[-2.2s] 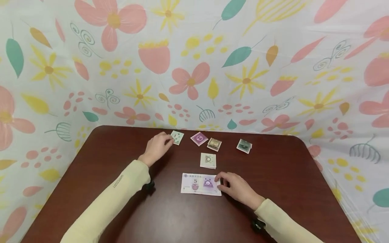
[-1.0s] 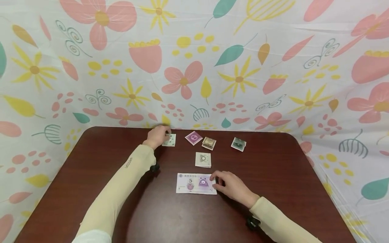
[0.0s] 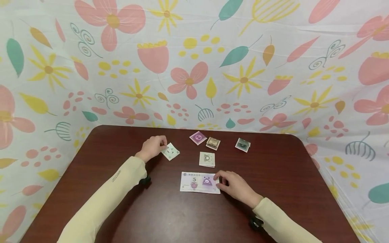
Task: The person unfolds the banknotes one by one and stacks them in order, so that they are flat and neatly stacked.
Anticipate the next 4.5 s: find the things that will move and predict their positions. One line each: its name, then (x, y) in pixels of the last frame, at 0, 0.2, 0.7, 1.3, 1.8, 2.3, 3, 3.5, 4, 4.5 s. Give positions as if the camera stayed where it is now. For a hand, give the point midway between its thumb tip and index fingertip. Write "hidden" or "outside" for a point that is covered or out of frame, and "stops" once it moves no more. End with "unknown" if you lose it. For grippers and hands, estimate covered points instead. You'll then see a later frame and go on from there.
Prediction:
pale green toy banknote: (171, 151) (170, 155) (172, 156) (186, 160) (196, 168) (199, 171) (201, 173) (202, 175) (204, 176) (200, 172)
left hand: (173, 147) (172, 150) (172, 153) (183, 159) (194, 166) (197, 169) (199, 171) (199, 162) (199, 163) (193, 165)
right hand: (222, 182) (222, 182) (222, 182) (222, 181) (217, 170) (215, 167) (216, 171) (218, 172) (221, 172) (225, 169)

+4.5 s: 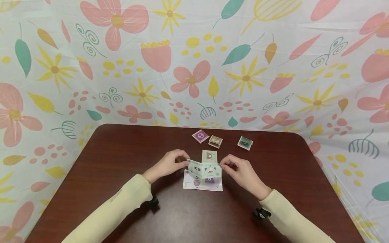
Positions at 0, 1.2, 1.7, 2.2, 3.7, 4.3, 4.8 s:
pale green toy banknote: (203, 170) (202, 171) (205, 175) (204, 177) (201, 181) stops
left hand: (196, 163) (195, 167) (194, 172) (194, 175) stops
right hand: (228, 167) (226, 171) (225, 177) (223, 180) (222, 155) stops

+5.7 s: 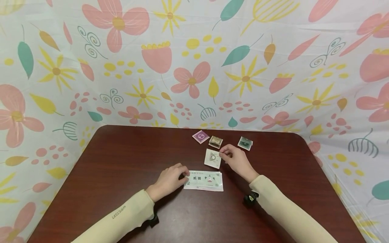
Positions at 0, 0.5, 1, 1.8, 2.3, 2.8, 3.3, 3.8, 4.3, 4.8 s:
cream toy banknote: (213, 159) (212, 165) (208, 179) (208, 182) (206, 177) (203, 171) (202, 169) (203, 168) (202, 171) (203, 172)
left hand: (195, 177) (196, 175) (201, 173) (205, 181) (203, 178) (201, 174) (200, 172) (201, 173) (201, 175) (199, 169)
right hand: (227, 154) (225, 158) (216, 168) (212, 171) (214, 169) (220, 166) (217, 167) (217, 168) (217, 171) (219, 172)

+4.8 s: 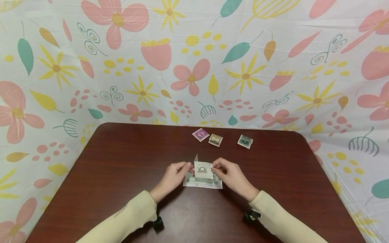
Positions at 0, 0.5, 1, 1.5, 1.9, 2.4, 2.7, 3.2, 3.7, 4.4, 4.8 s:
cream toy banknote: (202, 169) (202, 172) (204, 172) (204, 167) (203, 165) (203, 170) (202, 171) (203, 176) stops
left hand: (199, 166) (197, 155) (200, 157) (198, 156) (193, 156) (193, 165) (194, 167) (194, 171) (194, 173) (194, 172) (200, 153)
right hand: (218, 169) (218, 171) (221, 171) (224, 167) (226, 165) (226, 167) (225, 171) (224, 175) stops

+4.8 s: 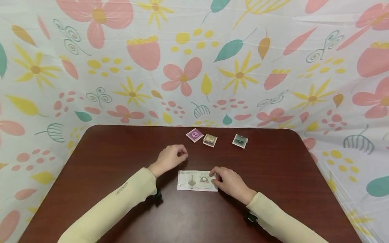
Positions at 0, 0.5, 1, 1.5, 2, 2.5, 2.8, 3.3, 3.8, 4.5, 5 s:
magenta toy banknote: (194, 135) (194, 135) (194, 135) (196, 135) (195, 134) (191, 135) (190, 138) (192, 145) (193, 153) (196, 159) (199, 164)
left hand: (194, 155) (193, 135) (195, 135) (196, 136) (194, 135) (191, 135) (191, 138) (192, 146) (193, 156) (197, 165) (198, 164)
right hand: (218, 179) (217, 179) (217, 179) (217, 179) (218, 179) (218, 179) (218, 179) (218, 178) (217, 175) (211, 164) (214, 167)

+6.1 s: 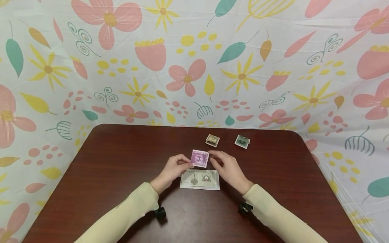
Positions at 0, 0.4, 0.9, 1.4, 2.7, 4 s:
magenta toy banknote: (199, 159) (200, 159) (200, 162) (199, 166) (200, 169) (200, 178)
left hand: (199, 165) (200, 166) (198, 166) (195, 158) (189, 165) (192, 177)
right hand: (216, 156) (214, 158) (216, 159) (215, 163) (222, 165) (219, 175)

